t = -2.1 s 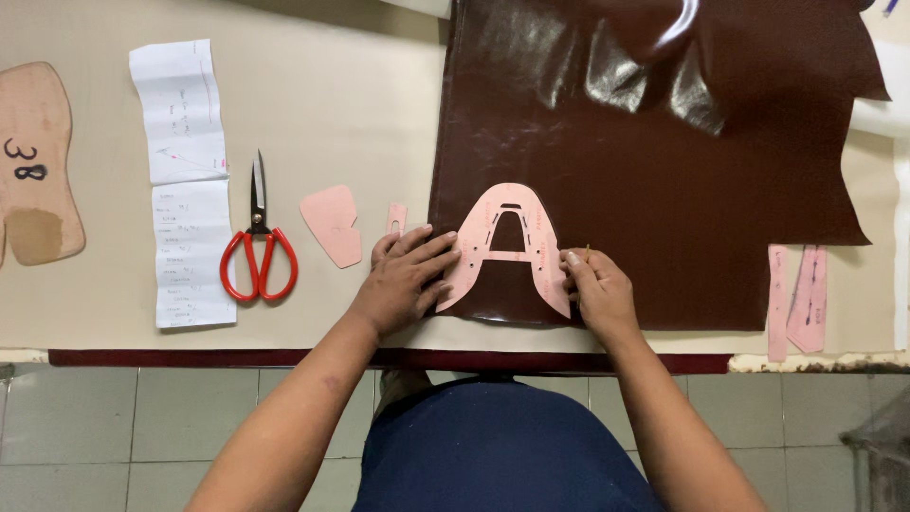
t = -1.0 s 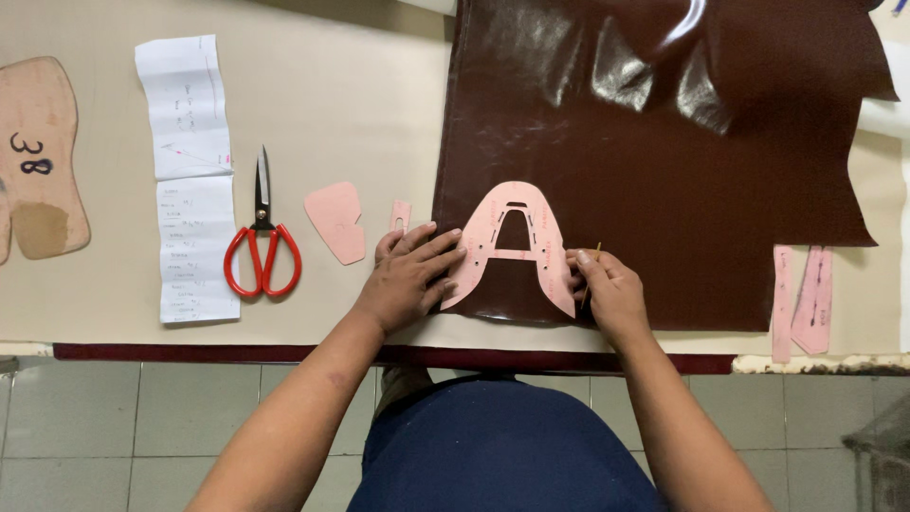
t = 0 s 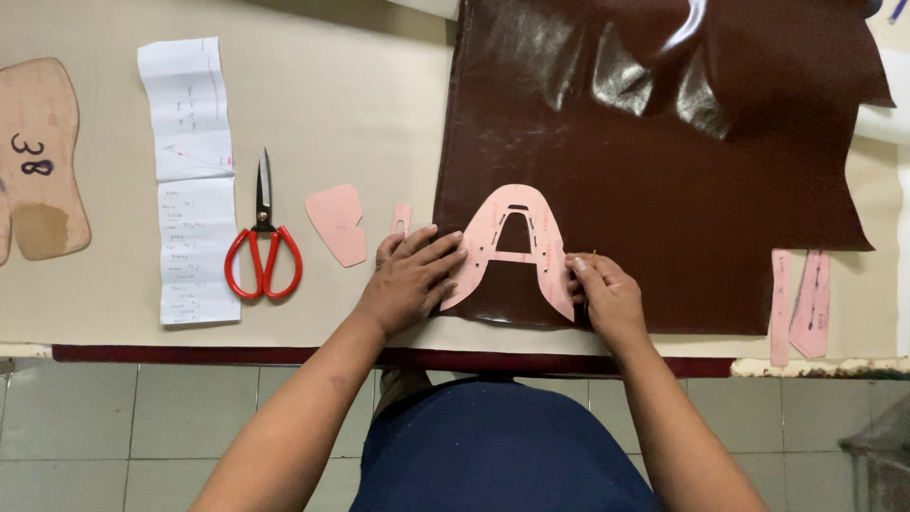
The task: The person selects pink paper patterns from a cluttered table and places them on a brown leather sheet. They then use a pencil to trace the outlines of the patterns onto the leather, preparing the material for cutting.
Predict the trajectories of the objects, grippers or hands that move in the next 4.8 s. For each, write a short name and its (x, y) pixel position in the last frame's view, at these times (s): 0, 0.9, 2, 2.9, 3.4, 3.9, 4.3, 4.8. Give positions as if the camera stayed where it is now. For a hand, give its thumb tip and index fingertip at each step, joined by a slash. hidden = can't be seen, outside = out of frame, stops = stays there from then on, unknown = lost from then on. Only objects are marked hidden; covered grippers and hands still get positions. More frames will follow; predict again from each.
thin gold tracing pencil: (593, 256) (593, 256) (588, 257) (528, 258) (460, 308) (486, 285) (506, 254) (507, 258)
right hand: (580, 263)/(566, 264) (579, 261)/(566, 262) (577, 262)/(565, 263) (541, 253)/(530, 255) (472, 314)/(463, 309) (492, 284)/(492, 274) (511, 259)/(508, 253) (513, 260)/(513, 255)

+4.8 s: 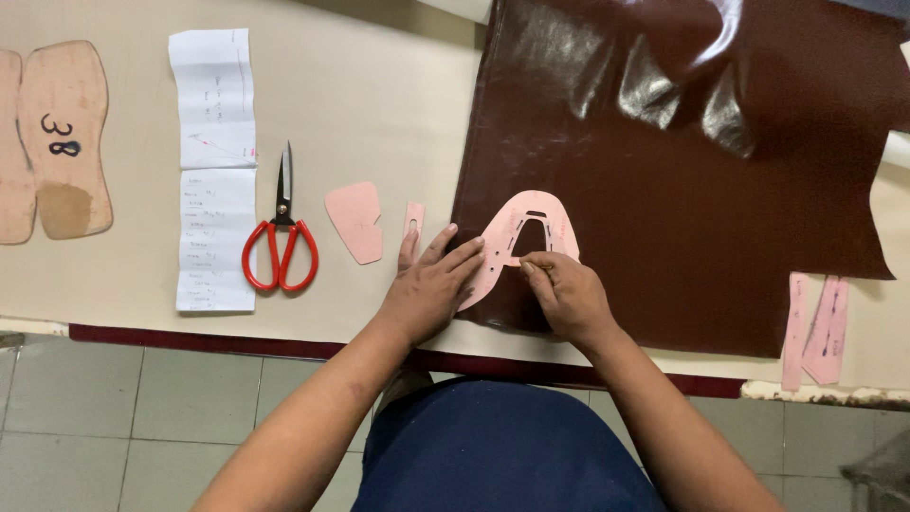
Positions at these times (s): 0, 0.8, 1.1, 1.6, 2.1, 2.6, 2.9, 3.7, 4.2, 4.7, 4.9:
pink A-shaped paper pattern: (526, 255) (527, 255) (526, 256) (527, 256) (529, 255) (627, 278) stops
thin gold tracing pencil: (520, 265) (525, 227) (528, 225) (528, 219) hidden hidden hidden hidden hidden hidden hidden
left hand: (469, 288)/(481, 255) (470, 288)/(483, 254) (471, 285)/(484, 252) (471, 284)/(485, 250) (471, 286)/(484, 251) (461, 278)/(464, 236) (444, 272)/(454, 239) (443, 274)/(452, 246) stops
right hand: (526, 267)/(526, 261) (526, 228)/(529, 224) (535, 219)/(535, 221) (535, 218)/(536, 219) (590, 231)/(585, 234) (670, 278)/(672, 280) stops

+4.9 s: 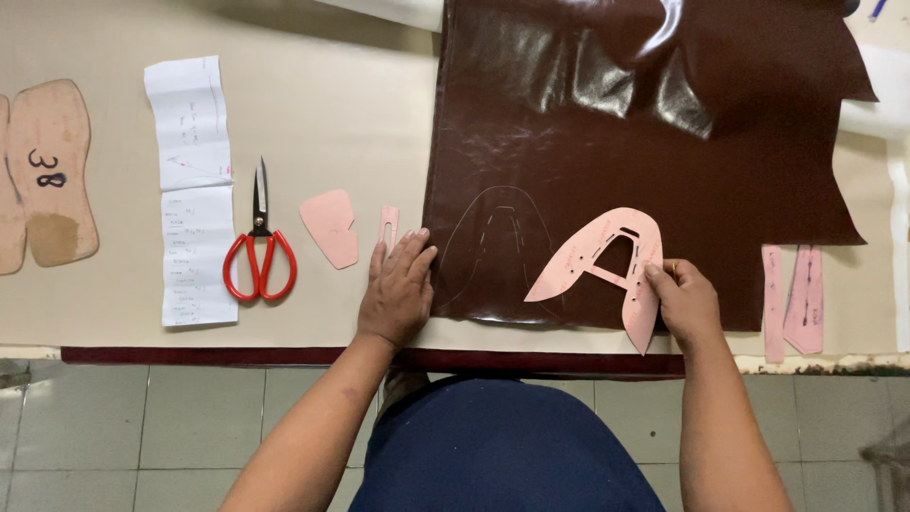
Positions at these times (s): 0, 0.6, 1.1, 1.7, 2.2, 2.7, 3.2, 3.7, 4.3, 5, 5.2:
pink A-shaped paper pattern: (607, 269) (538, 268) (504, 252) stops
thin gold tracing pencil: hidden hidden (566, 236) (567, 236) (568, 235) (570, 236) (567, 236) (564, 238) (545, 227) (522, 213) (506, 210)
left hand: (426, 276)/(432, 249) (434, 279)/(440, 252) (442, 281)/(449, 253) (439, 277)/(445, 250) (449, 284)/(450, 251) (448, 285)/(445, 245) (448, 289)/(462, 261) (449, 289)/(459, 263) (453, 291)/(462, 263) stops
right hand: (650, 266)/(652, 267) (580, 258)/(588, 251) (540, 239)/(552, 230) (542, 237)/(554, 228) (543, 235)/(555, 226) (544, 237)/(556, 227) (543, 239)/(553, 228) (540, 240)/(550, 229) (557, 224)/(553, 224) (531, 213)/(534, 212) (510, 216)/(514, 212)

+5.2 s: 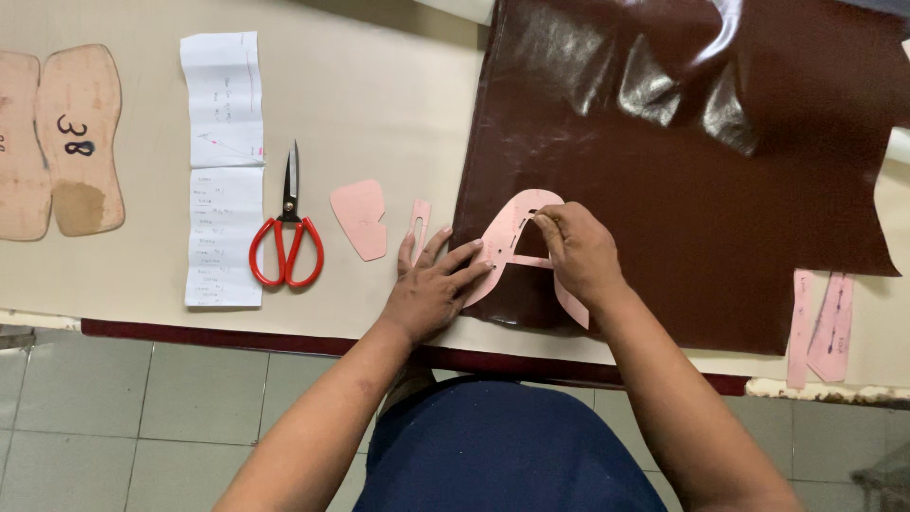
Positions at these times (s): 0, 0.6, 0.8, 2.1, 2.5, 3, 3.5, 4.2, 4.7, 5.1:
pink A-shaped paper pattern: (529, 255) (529, 254) (532, 260) (693, 266) (698, 270) stops
thin gold tracing pencil: (535, 213) (567, 252) hidden hidden hidden hidden hidden hidden hidden hidden
left hand: (475, 287)/(488, 267) (477, 288)/(489, 266) (473, 291)/(485, 259) (442, 276)/(448, 247) (447, 281)/(454, 251) (448, 278)/(453, 248) (440, 278)/(442, 255) stops
right hand: (539, 220)/(542, 215) (570, 241)/(566, 243) (576, 263)/(583, 262) (728, 283)/(747, 271) (736, 286)/(757, 276) (740, 281)/(756, 274) stops

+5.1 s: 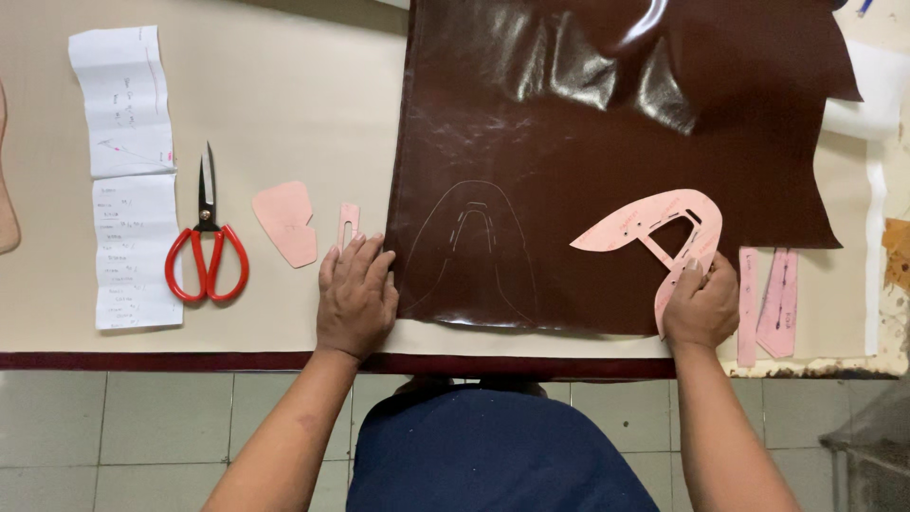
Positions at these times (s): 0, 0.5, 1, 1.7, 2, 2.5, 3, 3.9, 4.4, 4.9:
pink A-shaped paper pattern: (660, 249) (646, 250) (540, 204) (491, 182) (480, 145) (483, 168) (484, 150) (482, 163) stops
small pink slotted paper strip: (348, 229) (348, 229) (348, 229) (348, 229) (348, 229) (361, 248) hidden hidden hidden hidden
left hand: (389, 280)/(388, 254) (401, 283)/(401, 258) (403, 283)/(404, 257) (410, 290)/(404, 265) (412, 309)/(405, 280) (406, 296)/(402, 276) (412, 211)/(407, 195) (404, 224)/(391, 198) (402, 226)/(390, 201) (404, 225)/(407, 206)
right hand: (694, 265)/(706, 257) (694, 256)/(699, 249) (567, 243)/(580, 221) (535, 214)/(545, 173) (526, 174)/(531, 135) (530, 191)/(534, 155) (529, 174)/(536, 137) (530, 191)/(535, 153) stops

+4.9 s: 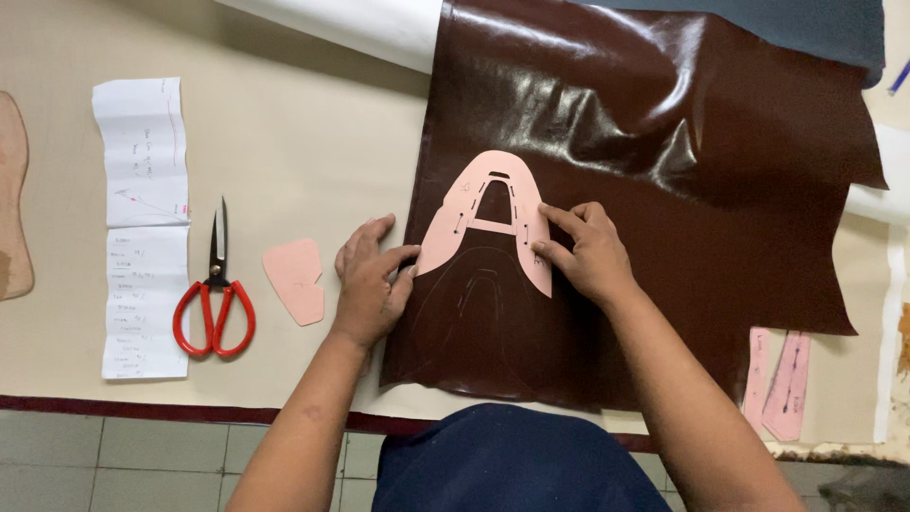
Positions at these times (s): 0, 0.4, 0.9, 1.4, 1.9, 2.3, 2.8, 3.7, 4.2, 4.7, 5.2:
thin gold tracing pencil: hidden hidden hidden hidden hidden hidden hidden hidden (431, 244) (470, 194) (508, 145)
left hand: (412, 273)/(416, 255) (412, 273)/(417, 254) (406, 271)/(408, 248) (416, 271)/(417, 254) (417, 272)/(417, 255) (417, 271)/(418, 255) (416, 270)/(420, 253) (544, 285)/(538, 229) (541, 302)/(525, 248) (539, 288)/(524, 245) (545, 284)/(538, 228)
right hand: (536, 248)/(544, 210) (536, 247)/(544, 209) (537, 248)/(545, 208) (536, 247)/(544, 209) (537, 247)/(545, 209) (537, 247)/(544, 209) (535, 247)/(543, 209) (535, 192)/(530, 182) (419, 258)/(425, 256) (443, 203)/(449, 202) (501, 143)/(504, 140)

